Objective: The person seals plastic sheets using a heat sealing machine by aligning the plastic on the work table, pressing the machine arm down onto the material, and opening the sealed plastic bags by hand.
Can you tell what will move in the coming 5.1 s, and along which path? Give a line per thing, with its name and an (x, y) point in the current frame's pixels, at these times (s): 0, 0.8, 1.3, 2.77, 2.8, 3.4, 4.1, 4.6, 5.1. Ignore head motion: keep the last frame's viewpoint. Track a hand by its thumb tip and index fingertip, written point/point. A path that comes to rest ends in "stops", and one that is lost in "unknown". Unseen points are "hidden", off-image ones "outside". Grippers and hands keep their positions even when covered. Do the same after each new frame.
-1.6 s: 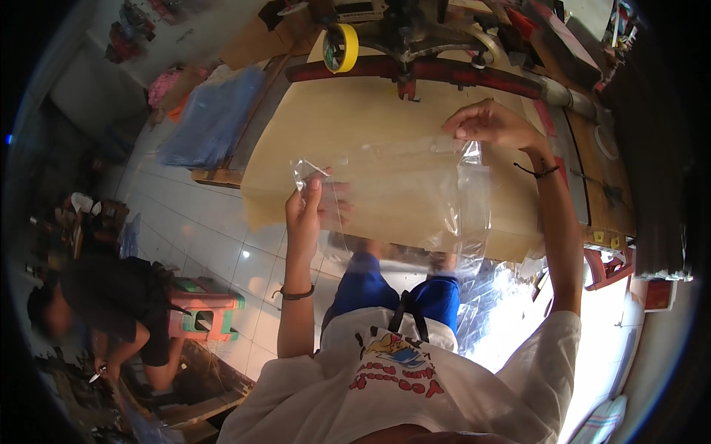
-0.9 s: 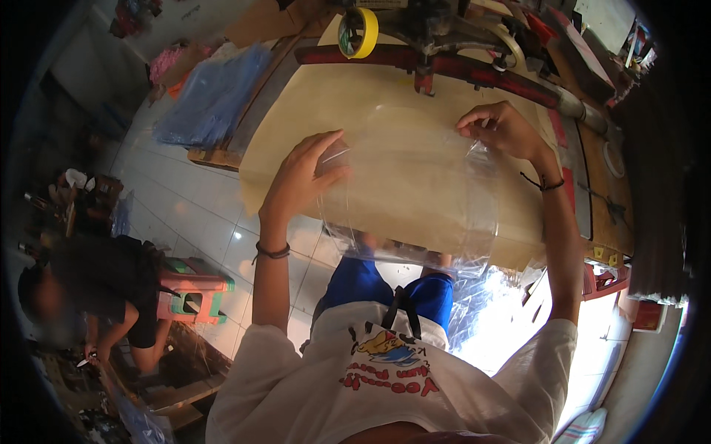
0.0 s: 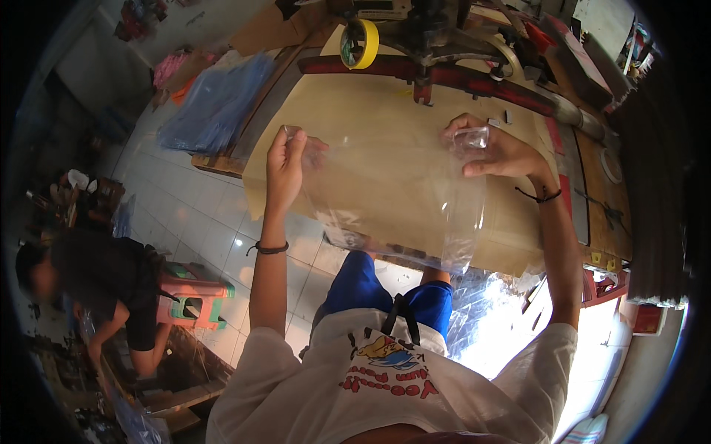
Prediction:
clear plastic bag: (394, 194) (404, 199) (395, 191) (356, 238) (355, 241) (314, 179) (323, 173) (360, 125) (422, 107)
left hand: (302, 131)/(310, 138) (336, 176)/(338, 154) (331, 157)/(333, 156) (321, 199)/(300, 187) (329, 201)/(304, 185) (337, 278)/(357, 248) (327, 258)/(336, 240) (299, 158)/(303, 141) (357, 105)/(359, 100)
right hand: (462, 161)/(447, 135) (497, 147)/(470, 115) (463, 142)/(463, 131) (382, 236)/(376, 163) (360, 240)/(356, 168) (387, 144)/(381, 140) (415, 138)/(411, 127) (455, 116)/(446, 110) (490, 117)/(489, 111)

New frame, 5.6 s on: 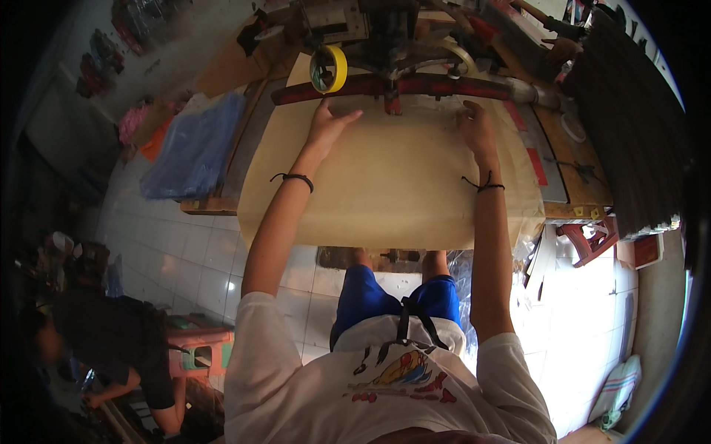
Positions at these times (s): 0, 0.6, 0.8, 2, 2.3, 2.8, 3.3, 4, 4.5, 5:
clear plastic bag: (405, 109) (406, 106) (409, 109) (420, 107) stops
left hand: (358, 115)/(331, 101) (371, 121)/(367, 98) (376, 122)/(369, 97) (388, 127)/(388, 110) (388, 132)/(388, 114) (391, 133)/(392, 117) (386, 130)/(387, 110) (384, 128)/(388, 114) (382, 126)/(386, 110) (383, 129)/(382, 107)
right hand: (455, 112)/(464, 102) (452, 119)/(445, 103) (456, 120)/(447, 108) (453, 141)/(458, 115) (461, 144)/(464, 111) (457, 131)/(464, 106) (455, 135)/(460, 117) (461, 132)/(471, 108) (464, 130)/(474, 107) (462, 129)/(468, 111)

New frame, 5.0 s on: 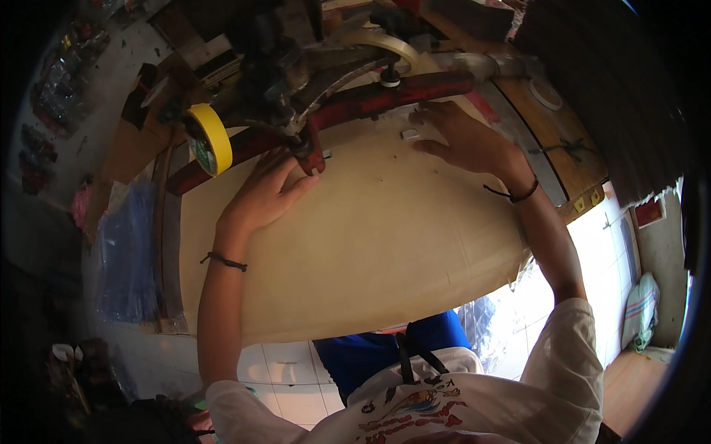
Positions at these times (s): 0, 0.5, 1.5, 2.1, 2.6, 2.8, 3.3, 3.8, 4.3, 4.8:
clear plastic bag: (355, 130) (355, 128) (355, 129) (354, 130) (355, 131) (345, 133) (337, 140) (338, 141) (348, 141) (360, 145)
left hand: (314, 179)/(306, 146) (317, 184)/(315, 157) (323, 189)/(313, 149) (323, 191)/(315, 158) (319, 189)/(306, 171) (292, 185)/(277, 161) (295, 198)/(270, 166) (309, 213)/(265, 169) unknown
right hand: (418, 145)/(418, 115) (421, 156)/(415, 128) (419, 152)/(417, 122) (419, 156)/(414, 127) (420, 153)/(416, 126) (421, 152)/(417, 123) (425, 155)/(418, 125) (428, 154)/(423, 120) (429, 157)/(420, 121) (467, 136)/(453, 118)

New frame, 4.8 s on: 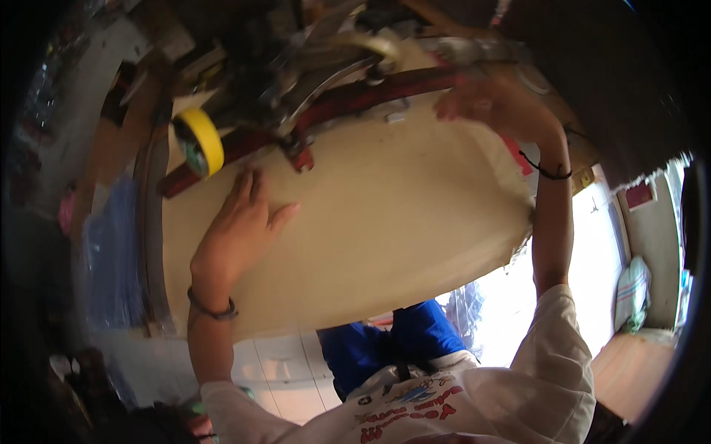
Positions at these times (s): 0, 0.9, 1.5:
left hand: (294, 206)/(257, 165) (433, 296)/(418, 282) (438, 291)/(426, 279)
right hand: (460, 117)/(445, 99) (561, 112)/(559, 103) (581, 94)/(579, 78)

